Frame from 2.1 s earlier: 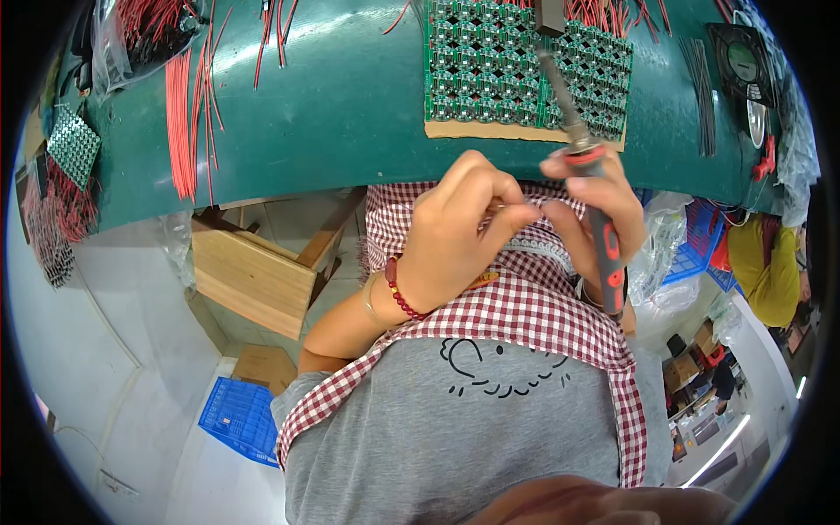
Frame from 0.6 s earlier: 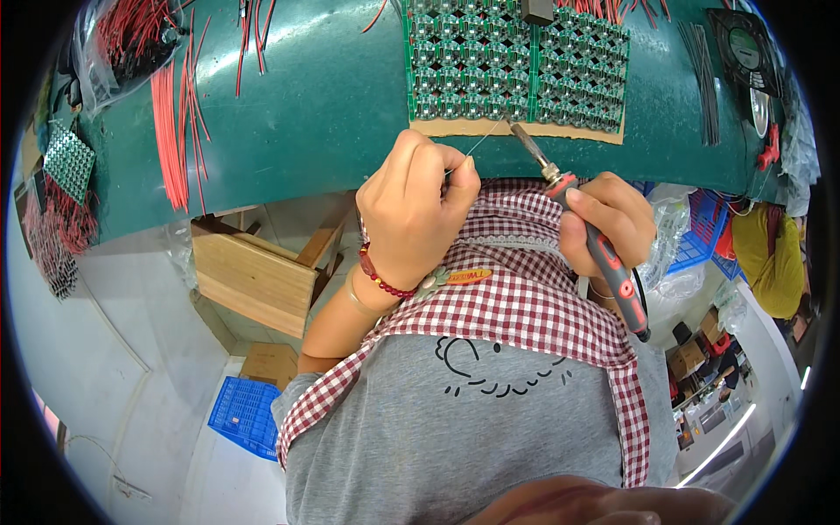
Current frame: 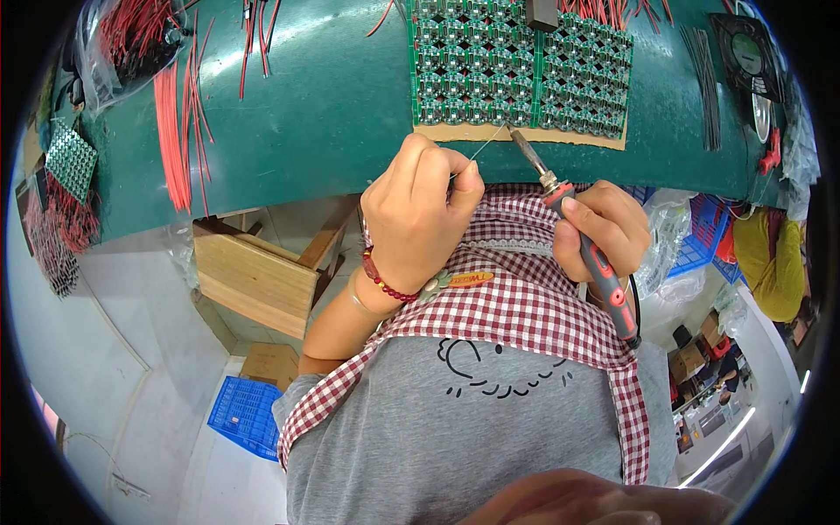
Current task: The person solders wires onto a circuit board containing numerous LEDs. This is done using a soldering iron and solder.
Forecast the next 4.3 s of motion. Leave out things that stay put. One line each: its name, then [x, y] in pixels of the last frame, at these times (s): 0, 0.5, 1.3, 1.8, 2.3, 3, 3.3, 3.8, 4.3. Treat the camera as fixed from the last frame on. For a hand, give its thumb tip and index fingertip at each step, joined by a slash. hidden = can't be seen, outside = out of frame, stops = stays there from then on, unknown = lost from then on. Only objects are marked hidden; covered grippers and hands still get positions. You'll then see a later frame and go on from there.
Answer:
gray and red soldering iron: [575, 223] [602, 212] [584, 204] [594, 207] [598, 210] [595, 206] [604, 204] [608, 181] [613, 178]
thin silver solder wire: [483, 147] [479, 130] [485, 125] [490, 123] [486, 121] [489, 122] [484, 119] [491, 100] [496, 98]
left hand: [458, 161]/[451, 169] [461, 145]/[449, 154] [462, 138]/[458, 146] [466, 134]/[461, 138] [462, 132]/[458, 140] [464, 135]/[460, 140] [463, 130]/[456, 135] [466, 108]/[462, 114] [472, 105]/[468, 110]
right hand: [556, 218]/[562, 202] [583, 200]/[596, 183] [562, 193]/[568, 176] [571, 192]/[580, 170] [577, 195]/[586, 175] [574, 192]/[583, 174] [580, 195]/[589, 174] [588, 160]/[596, 143] [585, 158]/[594, 140]

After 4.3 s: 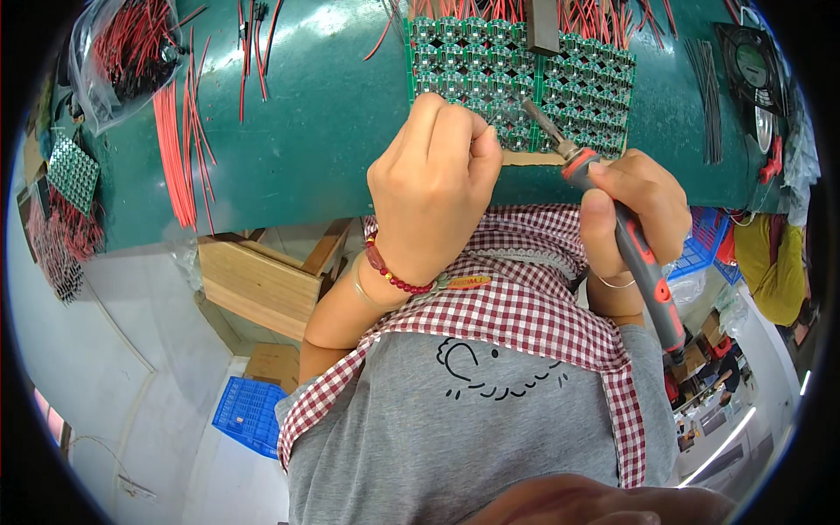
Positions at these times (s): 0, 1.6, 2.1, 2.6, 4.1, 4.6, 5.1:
gray and red soldering iron: [610, 206] [604, 176] [606, 173] [609, 169] [610, 156] [611, 164] [600, 163]
thin silver solder wire: [497, 119] [501, 83] [505, 83] [509, 77] [508, 61] stops
left hand: [473, 126]/[469, 133] [478, 95]/[474, 99] [481, 93]/[477, 95] [487, 83]/[484, 89] [492, 75]/[486, 68] [484, 68]/[486, 70] [490, 66]/[491, 67]
right hand: [584, 184]/[593, 168] [577, 158]/[586, 139] [579, 154]/[586, 135] [584, 149]/[591, 132] [583, 133]/[592, 116] [581, 141]/[591, 121] [572, 138]/[579, 121]

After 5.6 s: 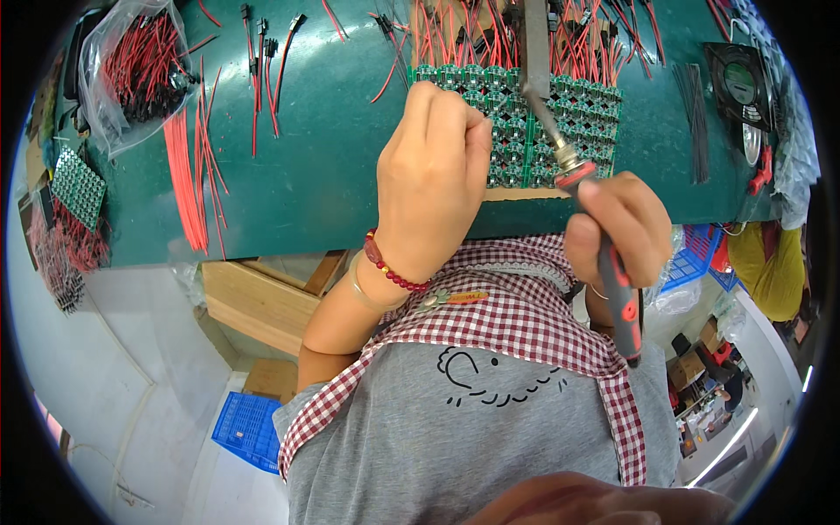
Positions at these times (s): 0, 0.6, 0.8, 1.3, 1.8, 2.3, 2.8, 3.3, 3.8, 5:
gray and red soldering iron: [595, 210] [571, 80] [582, 80] [641, 123] [594, 176] [596, 205] [582, 201] [580, 196] [590, 211] [574, 220]
thin silver solder wire: hidden hidden hidden hidden [531, 187] [490, 124] [493, 115] [495, 112] [503, 115] [501, 125]
left hand: [474, 123]/[466, 123] [512, 171]/[513, 164] [512, 174]/[515, 163] [510, 171]/[511, 161] [505, 188]/[496, 189] [468, 129]/[455, 140] [477, 126]/[464, 133] [476, 122]/[465, 129] [483, 123]/[472, 133] [483, 131]/[477, 131]
right hand: [563, 202]/[577, 178] [527, 94]/[540, 52] [538, 91]/[552, 50] [582, 118]/[609, 91] [539, 181]/[563, 176] [570, 198]/[578, 168] [557, 190]/[566, 173] [557, 184]/[561, 167] [565, 195]/[573, 179] [554, 207]/[554, 192]

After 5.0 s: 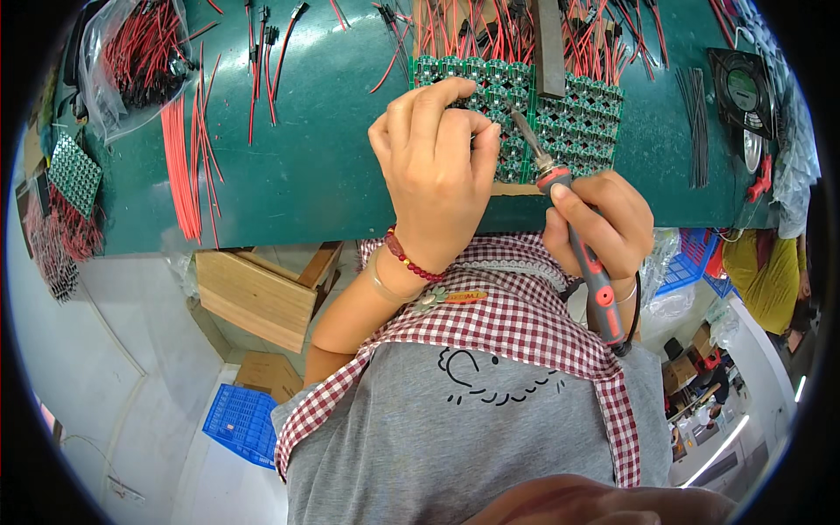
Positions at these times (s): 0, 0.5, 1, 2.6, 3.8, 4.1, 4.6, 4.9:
gray and red soldering iron: [574, 218] [587, 247] [574, 238] [576, 228] [560, 256] [563, 266] [567, 276] [558, 270]
thin silver solder wire: [501, 119] [505, 146] [504, 142] [544, 227] [483, 177] [485, 176] [482, 192] [481, 191]
left hand: [484, 126]/[477, 125] [481, 152]/[475, 156] [482, 148]/[475, 154] [530, 229]/[529, 224] [459, 187]/[450, 199] [463, 188]/[454, 197] [460, 201]/[451, 212] [460, 201]/[451, 212]
right hand: [553, 204]/[554, 188] [566, 235]/[575, 220] [554, 228]/[558, 215] [540, 233]/[549, 226] [545, 240]/[543, 231] [548, 250]/[552, 241] [552, 265]/[556, 259] [544, 259]/[543, 253]

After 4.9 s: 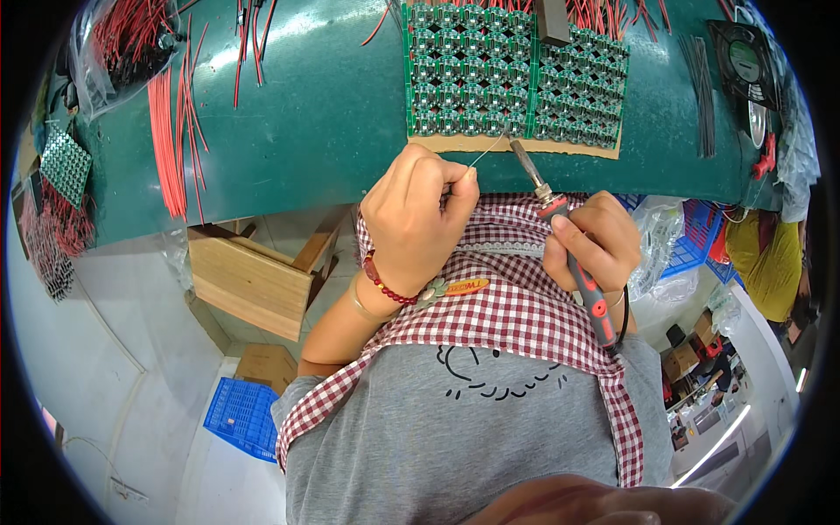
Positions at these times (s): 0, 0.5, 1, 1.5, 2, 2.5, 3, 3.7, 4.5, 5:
gray and red soldering iron: [567, 239] [568, 241] [588, 246] [562, 241] [596, 246] [586, 237] [585, 239] [578, 245] [581, 244] [600, 223]
thin silver solder wire: [482, 155] [487, 152] [486, 158] [484, 147] [497, 157] [504, 147] [507, 146] [504, 145] [509, 140] [502, 132]
left hand: [459, 167]/[451, 177] [466, 163]/[458, 171] [468, 166]/[465, 170] [468, 157]/[462, 162] [478, 163]/[473, 170] [481, 153]/[479, 161] [483, 153]/[481, 161] [482, 153]/[480, 162] [489, 153]/[487, 158] [486, 137]/[483, 141]
right hand: [551, 229]/[551, 219] [547, 233]/[553, 226] [571, 238]/[581, 225] [544, 231]/[547, 219] [580, 239]/[591, 225] [566, 226]/[576, 212] [564, 227]/[575, 211] [559, 232]/[572, 221] [564, 227]/[574, 216] [577, 210]/[591, 192]

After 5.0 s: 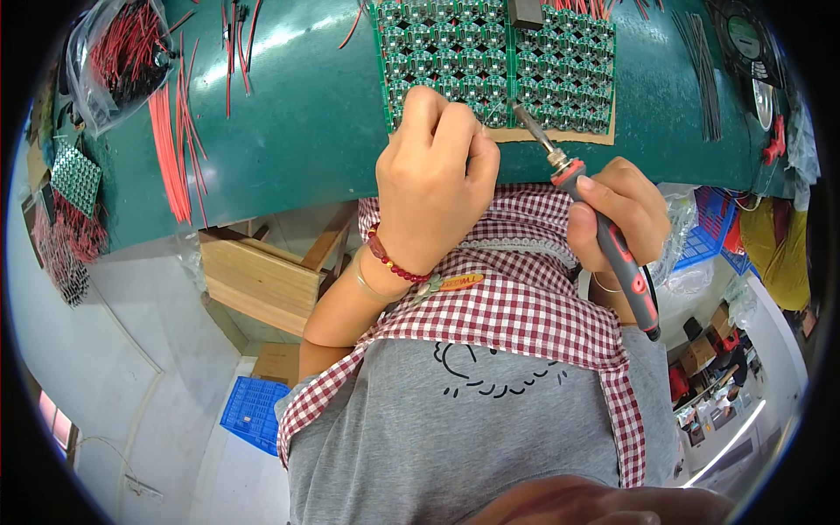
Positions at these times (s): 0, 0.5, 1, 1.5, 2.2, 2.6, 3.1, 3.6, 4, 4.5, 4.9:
gray and red soldering iron: [593, 211] [584, 208] [597, 212] [586, 211] [612, 203] [582, 184] [613, 185] [596, 180] [589, 187] [586, 189] [564, 200]
thin silver solder wire: [487, 123] [497, 120] [504, 120] [514, 120] [495, 121] [543, 193] [470, 100] [481, 98] [485, 99] [490, 93] [493, 92]
left hand: [472, 130]/[467, 133] [480, 124]/[473, 128] [484, 117]/[484, 123] [486, 117]/[485, 122] [473, 128]/[473, 127] [527, 199]/[521, 197] [449, 115]/[436, 129] [460, 113]/[443, 128] [462, 112]/[449, 126] [470, 109]/[457, 119] [470, 101]/[457, 114]
right hand: [569, 199]/[580, 179] [561, 197]/[567, 180] [571, 202]/[580, 183] [564, 198]/[572, 180] [586, 219]/[608, 190] [535, 200]/[542, 193] [585, 177]/[594, 152] [567, 172]/[576, 151] [559, 176]/[566, 156] [558, 173]/[570, 155] [543, 183]/[555, 164]

